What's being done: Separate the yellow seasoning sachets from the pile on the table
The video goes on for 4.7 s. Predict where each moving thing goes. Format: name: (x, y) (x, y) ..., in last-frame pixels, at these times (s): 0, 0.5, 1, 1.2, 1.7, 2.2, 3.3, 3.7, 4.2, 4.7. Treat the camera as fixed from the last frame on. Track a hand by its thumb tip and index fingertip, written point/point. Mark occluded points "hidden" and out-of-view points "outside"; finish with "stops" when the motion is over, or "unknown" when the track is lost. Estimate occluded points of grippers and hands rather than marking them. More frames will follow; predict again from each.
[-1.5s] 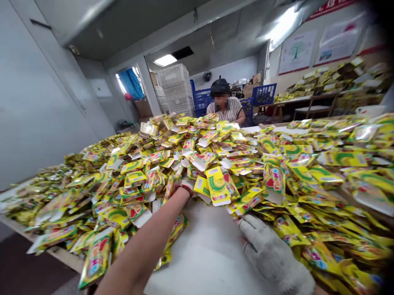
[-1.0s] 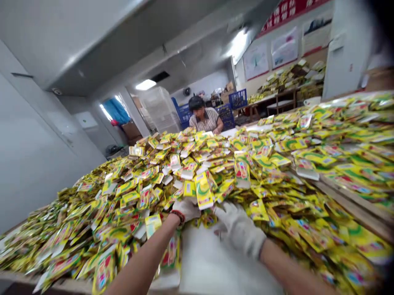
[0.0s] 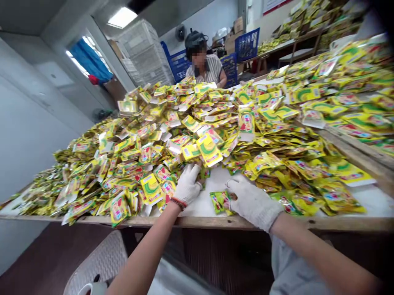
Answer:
yellow printed carton: (209, 150) (209, 150) (209, 150) (209, 150) (209, 150) (209, 150) (207, 174) (224, 199) (229, 205) (226, 195)
yellow seasoning sachet: (227, 202) (235, 198) (235, 192) (228, 193) (228, 195) (229, 196) (225, 211) (251, 195) (246, 204) (243, 193)
green seasoning sachet: (202, 175) (215, 193) (212, 189) (211, 188) (212, 192) (215, 191) hidden hidden hidden hidden
left hand: (200, 180)/(201, 164) (221, 192)/(218, 192) (216, 189)/(205, 186) (215, 190)/(210, 192) (222, 189)/(219, 184) (228, 193)/(223, 184) (220, 182)/(204, 168) (218, 209)/(218, 184) (218, 212)/(229, 191) (215, 202)/(224, 181)
right hand: (227, 200)/(228, 194) (240, 199)/(233, 192) (236, 188)/(236, 187) (227, 188)/(231, 190) (227, 191)/(231, 193) (227, 191)/(230, 184) (228, 215)/(221, 207) (246, 188)/(240, 183) (245, 195)/(243, 196) (244, 193)/(241, 193)

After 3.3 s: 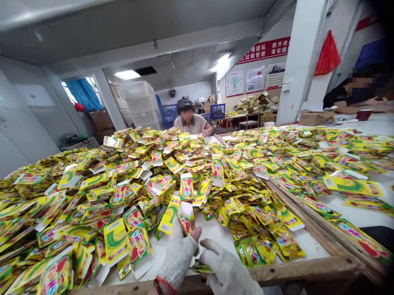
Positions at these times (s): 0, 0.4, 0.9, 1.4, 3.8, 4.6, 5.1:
yellow printed carton: (187, 220) (202, 250) (206, 257) (204, 245) outside outside (209, 249)
yellow seasoning sachet: (202, 266) (225, 244) (221, 255) (218, 241) hidden hidden hidden
left hand: (199, 229)/(184, 213) (195, 265)/(197, 231) (195, 268)/(207, 239) (192, 255)/(202, 228) (187, 252)/outside (194, 252)/outside (209, 272)/(204, 246)
right hand: (205, 271)/(198, 260) (221, 235)/(216, 230) (220, 244)/(219, 245) (219, 241)/(217, 242) unknown

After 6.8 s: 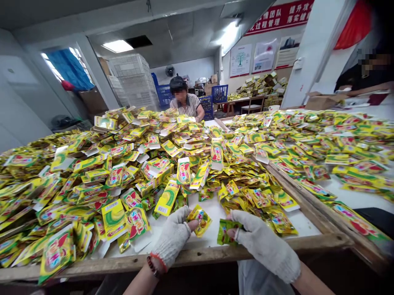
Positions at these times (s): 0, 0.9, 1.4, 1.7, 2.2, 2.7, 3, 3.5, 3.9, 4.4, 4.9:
yellow printed carton: (167, 198) (167, 198) (181, 231) (193, 225) (198, 232) (196, 229) (200, 235) (251, 161) hidden hidden hidden
green seasoning sachet: (228, 232) (211, 227) (213, 220) (216, 217) (213, 226) (207, 223) hidden hidden hidden hidden hidden
yellow seasoning sachet: (199, 220) (212, 219) (214, 212) (218, 210) (213, 220) hidden hidden hidden hidden hidden hidden
green seasoning sachet: (172, 225) (172, 225) (172, 225) (172, 225) (172, 225) (172, 225) (172, 225) (172, 225) (175, 227) (189, 225) (196, 222)
yellow seasoning sachet: hidden hidden hidden hidden hidden hidden hidden hidden (226, 192) (208, 227) (207, 226)
left hand: (203, 219)/(199, 218) (197, 209)/(191, 209) (179, 224)/(189, 220) (192, 236)/(182, 204) (180, 247)/(195, 215) (181, 245)/(191, 214) (198, 244)/(198, 212) (176, 208)/(176, 208) (170, 225)/(173, 216) (189, 220)/(183, 224) (193, 224)/(192, 224)
right hand: (228, 227)/(224, 219) (207, 224)/(207, 220) (209, 217)/(205, 207) (210, 208)/(209, 210) (211, 223)/(211, 222) (210, 224)/(206, 227) (203, 236)/(202, 247) (263, 186)/(257, 181) (230, 190)/(233, 187) (209, 223)/(209, 219) (210, 224)/(210, 223)

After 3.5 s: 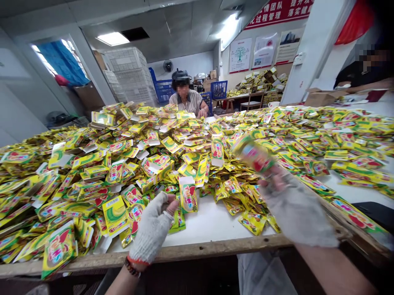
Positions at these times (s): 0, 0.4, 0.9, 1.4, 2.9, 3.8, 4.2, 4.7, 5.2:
yellow printed carton: (188, 195) (188, 195) (188, 195) (188, 195) (193, 219) (204, 220) (205, 221) (204, 216) (225, 180)
green seasoning sachet: (177, 220) (178, 222) (192, 221) (200, 218) (210, 206) hidden hidden hidden hidden
yellow seasoning sachet: hidden (228, 189) (212, 222) (211, 221) (218, 215) (210, 208) (209, 206) hidden hidden
left hand: (179, 204)/(179, 204) (172, 221)/(175, 212) (192, 216)/(186, 220) (197, 219)/(195, 220) (186, 231)/(189, 202) (194, 230)/(202, 203) (193, 227)/(203, 205) (207, 226)/(196, 194) unknown
right hand: (267, 182)/(260, 177) (232, 186)/(235, 183) (212, 218)/(212, 215) (213, 219)/(213, 219) (218, 210)/(216, 199) (212, 209)/(206, 204) (213, 212)/(208, 219) (210, 219)/(207, 224) (237, 192)/(236, 196)

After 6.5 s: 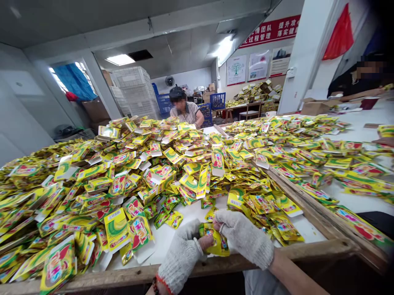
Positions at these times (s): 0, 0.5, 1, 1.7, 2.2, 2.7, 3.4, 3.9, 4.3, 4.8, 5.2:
yellow printed carton: (203, 182) (205, 177) (199, 206) (204, 242) (210, 236) (207, 231) (229, 205) (254, 184) (250, 194) (199, 236) (210, 270)
yellow seasoning sachet: (217, 241) (223, 214) (221, 216) (227, 238) (221, 226) hidden hidden hidden hidden hidden hidden
green seasoning sachet: (205, 232) (214, 213) (213, 213) hidden hidden hidden hidden hidden hidden hidden hidden
left hand: (215, 233)/(208, 237) (211, 186)/(201, 182) (201, 218)/(184, 200) (189, 255)/(197, 228) (197, 249)/(202, 221) (196, 247)/(201, 218) (213, 213)/(212, 211) (222, 218)/(217, 212) (221, 218)/(218, 209) (200, 219)/(202, 207) (203, 229)/(219, 226)
right hand: (217, 222)/(218, 229) (223, 213)/(220, 204) (220, 212)/(214, 205) (224, 233)/(220, 225) (222, 226)/(221, 227) (217, 231)/(216, 239) (242, 204)/(245, 211) (288, 173)/(287, 165) (260, 181)/(263, 181) (220, 244)/(219, 243) unknown

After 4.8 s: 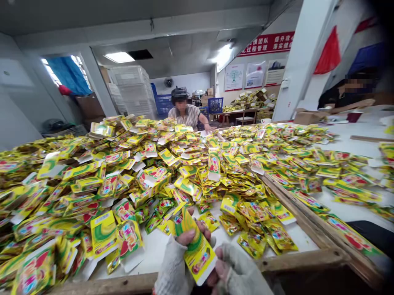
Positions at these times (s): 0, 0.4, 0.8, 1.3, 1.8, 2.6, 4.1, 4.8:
yellow printed carton: (193, 244) (204, 283) outside outside (239, 237) hidden hidden hidden
yellow seasoning sachet: (209, 221) (209, 221) (209, 221) (209, 221) (209, 221) (205, 233) hidden hidden
left hand: (194, 226)/(197, 212) (198, 237)/(214, 233) (200, 254)/(203, 243) (193, 249)/(204, 247) (213, 252)/(221, 257) (204, 218)/(204, 218) unknown

